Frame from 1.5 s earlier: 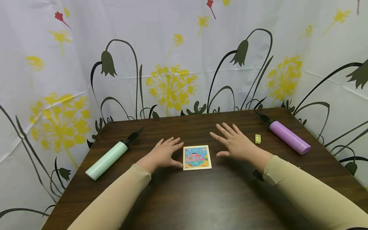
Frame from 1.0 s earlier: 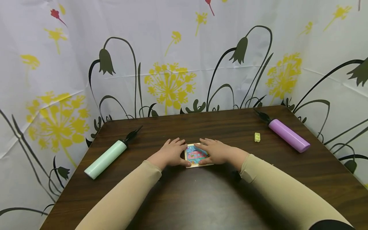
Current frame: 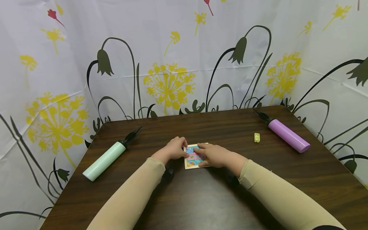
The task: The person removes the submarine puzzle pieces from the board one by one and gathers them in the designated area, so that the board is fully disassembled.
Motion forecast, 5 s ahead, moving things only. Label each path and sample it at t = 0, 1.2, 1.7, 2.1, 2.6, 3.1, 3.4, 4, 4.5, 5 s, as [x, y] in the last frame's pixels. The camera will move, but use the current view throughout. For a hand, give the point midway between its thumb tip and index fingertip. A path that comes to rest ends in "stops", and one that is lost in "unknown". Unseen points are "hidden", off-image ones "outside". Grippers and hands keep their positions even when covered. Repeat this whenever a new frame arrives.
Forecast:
blue and purple corner puzzle piece: [189, 150] [183, 144] [144, 152] stops
blue edge puzzle piece: [195, 148] [195, 148] [195, 148] [195, 148] [195, 148] [195, 148] [197, 149] [198, 148] [194, 144] [162, 145]
left hand: [181, 151] [173, 141] [136, 148] [134, 148] [178, 146] [187, 150] [188, 150] [187, 149] [182, 143] [152, 143]

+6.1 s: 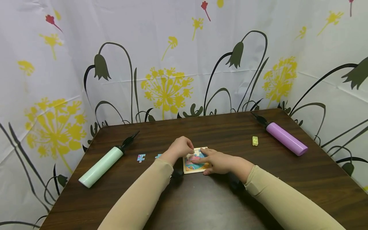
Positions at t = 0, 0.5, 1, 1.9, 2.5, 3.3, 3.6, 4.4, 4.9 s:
light blue corner puzzle piece: [202, 154] [202, 153] [204, 153] [178, 151] hidden hidden hidden hidden hidden
pink edge puzzle piece: [189, 161] [189, 161] [189, 161] [189, 161] [189, 161] [198, 160] [197, 160] [197, 160] [181, 153]
square wooden puzzle board: [196, 160] [196, 160] [198, 160] [202, 159] stops
left hand: [186, 151] [193, 155] [193, 154] [168, 153] [184, 153] [187, 157] [187, 156] [187, 156] [171, 148]
right hand: [190, 166] [192, 167] [195, 166] [201, 164] [202, 164] [198, 171] unknown

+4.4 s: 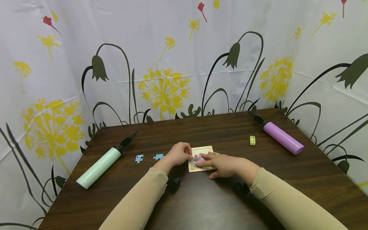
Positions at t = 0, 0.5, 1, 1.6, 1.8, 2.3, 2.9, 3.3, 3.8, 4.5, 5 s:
pink edge puzzle piece: [194, 159] [179, 152] [135, 171] stops
pink and blue center puzzle piece: [200, 158] [200, 158] [200, 158] [200, 158] [200, 158] [200, 158] [203, 158] [202, 157] [186, 153] [156, 171] [156, 171]
left hand: [185, 156] [169, 148] [127, 166] [138, 160] [162, 155] [193, 156] [193, 157] [192, 155] [177, 149] [147, 165] [160, 155]

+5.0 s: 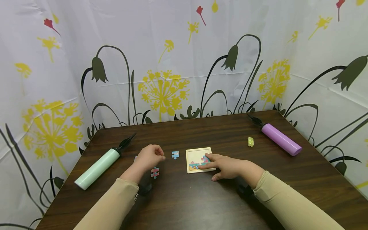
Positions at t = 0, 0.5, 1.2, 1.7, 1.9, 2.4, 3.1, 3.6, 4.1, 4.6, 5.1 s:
pink, blue and yellow edge puzzle piece: [205, 159] [205, 159] [206, 158] [203, 154] [194, 151] [172, 168] hidden hidden hidden [174, 171] [174, 171]
orange and teal corner puzzle piece: [193, 167] [193, 167] [193, 167] [193, 167] [193, 167] [193, 167] [194, 167] [193, 167] [191, 162] [142, 176] [127, 193]
left hand: [158, 156] [194, 155] [196, 156] [192, 151] [184, 150] [163, 164] [185, 165] [185, 166] [182, 160] [137, 171] [120, 187]

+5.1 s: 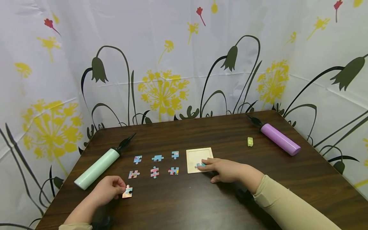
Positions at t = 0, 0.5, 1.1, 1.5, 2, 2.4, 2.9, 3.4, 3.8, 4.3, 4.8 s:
teal puzzle piece with orange edge: [200, 165] [200, 165] [202, 165] [201, 166] [203, 165] [203, 165] [171, 166] [154, 191] stops
left hand: [120, 187] [148, 170] [191, 163] [190, 163] [192, 164] [191, 162] [163, 163] [146, 186] [146, 181] [187, 163] [200, 163]

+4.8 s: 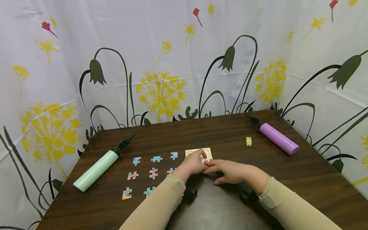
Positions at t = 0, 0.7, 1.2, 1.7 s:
left hand: [198, 163] [199, 164] [192, 157] unknown
right hand: [202, 177] [203, 163] [203, 164] unknown

